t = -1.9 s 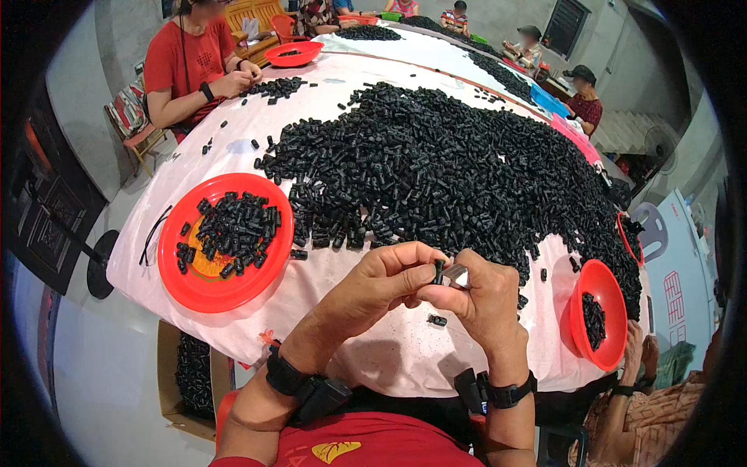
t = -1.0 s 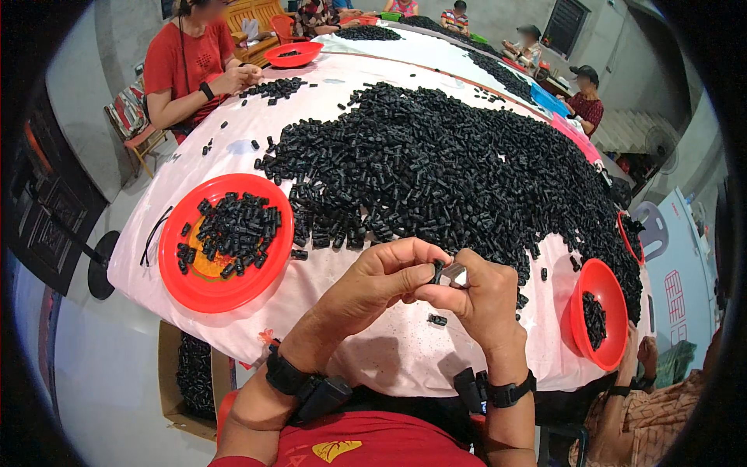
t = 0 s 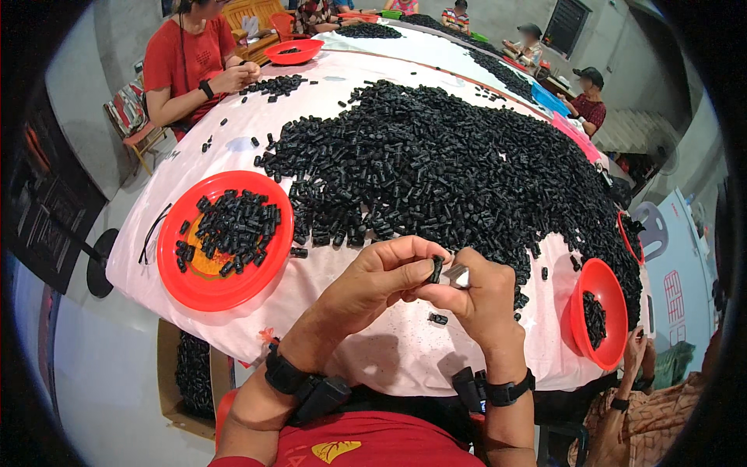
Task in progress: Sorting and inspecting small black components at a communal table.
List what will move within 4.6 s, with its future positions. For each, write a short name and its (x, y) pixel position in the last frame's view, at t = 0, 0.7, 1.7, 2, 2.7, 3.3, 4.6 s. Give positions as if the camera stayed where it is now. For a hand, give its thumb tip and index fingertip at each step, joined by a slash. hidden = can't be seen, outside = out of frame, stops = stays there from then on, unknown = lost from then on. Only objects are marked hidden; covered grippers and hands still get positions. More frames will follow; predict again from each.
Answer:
small black plastic component: (438, 319) (438, 319) (427, 269) (440, 263) stops
small metal trimming blade: (456, 276) (474, 271) (469, 261) (482, 262) (470, 268) (457, 270) (457, 270)
left hand: (430, 265)/(446, 257) (426, 264)/(438, 248) (409, 243)/(419, 243) (431, 263)/(439, 256) (421, 256)/(438, 253) (425, 260)/(443, 258) (429, 256)/(442, 257)
right hand: (415, 292)/(444, 272) (438, 259)/(436, 258) (440, 263)/(437, 267) (454, 250)/(444, 250) (436, 273)/(448, 270) (417, 287)/(449, 272) (419, 284)/(455, 274)

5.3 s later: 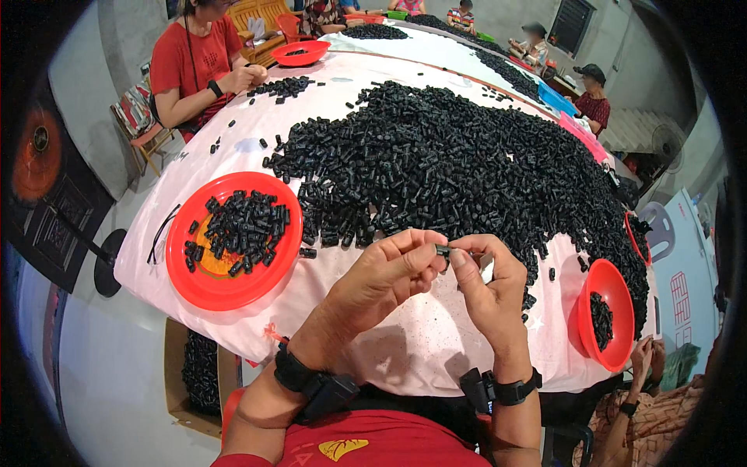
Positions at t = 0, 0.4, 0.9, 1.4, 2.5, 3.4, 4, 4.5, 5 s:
small black plastic component: (442, 250) (439, 251) (442, 258) (444, 266) (443, 270) (442, 269) (433, 272) (441, 245) (436, 249)
small metal trimming blade: (487, 270) (478, 271) (465, 269) (462, 272) (460, 273) (458, 274) (478, 268) (484, 266) (472, 274)
right hand: (454, 257)/(456, 248) (437, 269)/(459, 262) (426, 287)/(458, 271) (425, 287)/(458, 274) (423, 291)/(456, 274) (423, 290)/(454, 276) (440, 263)/(444, 251) (453, 254)/(453, 249) (437, 265)/(452, 255)

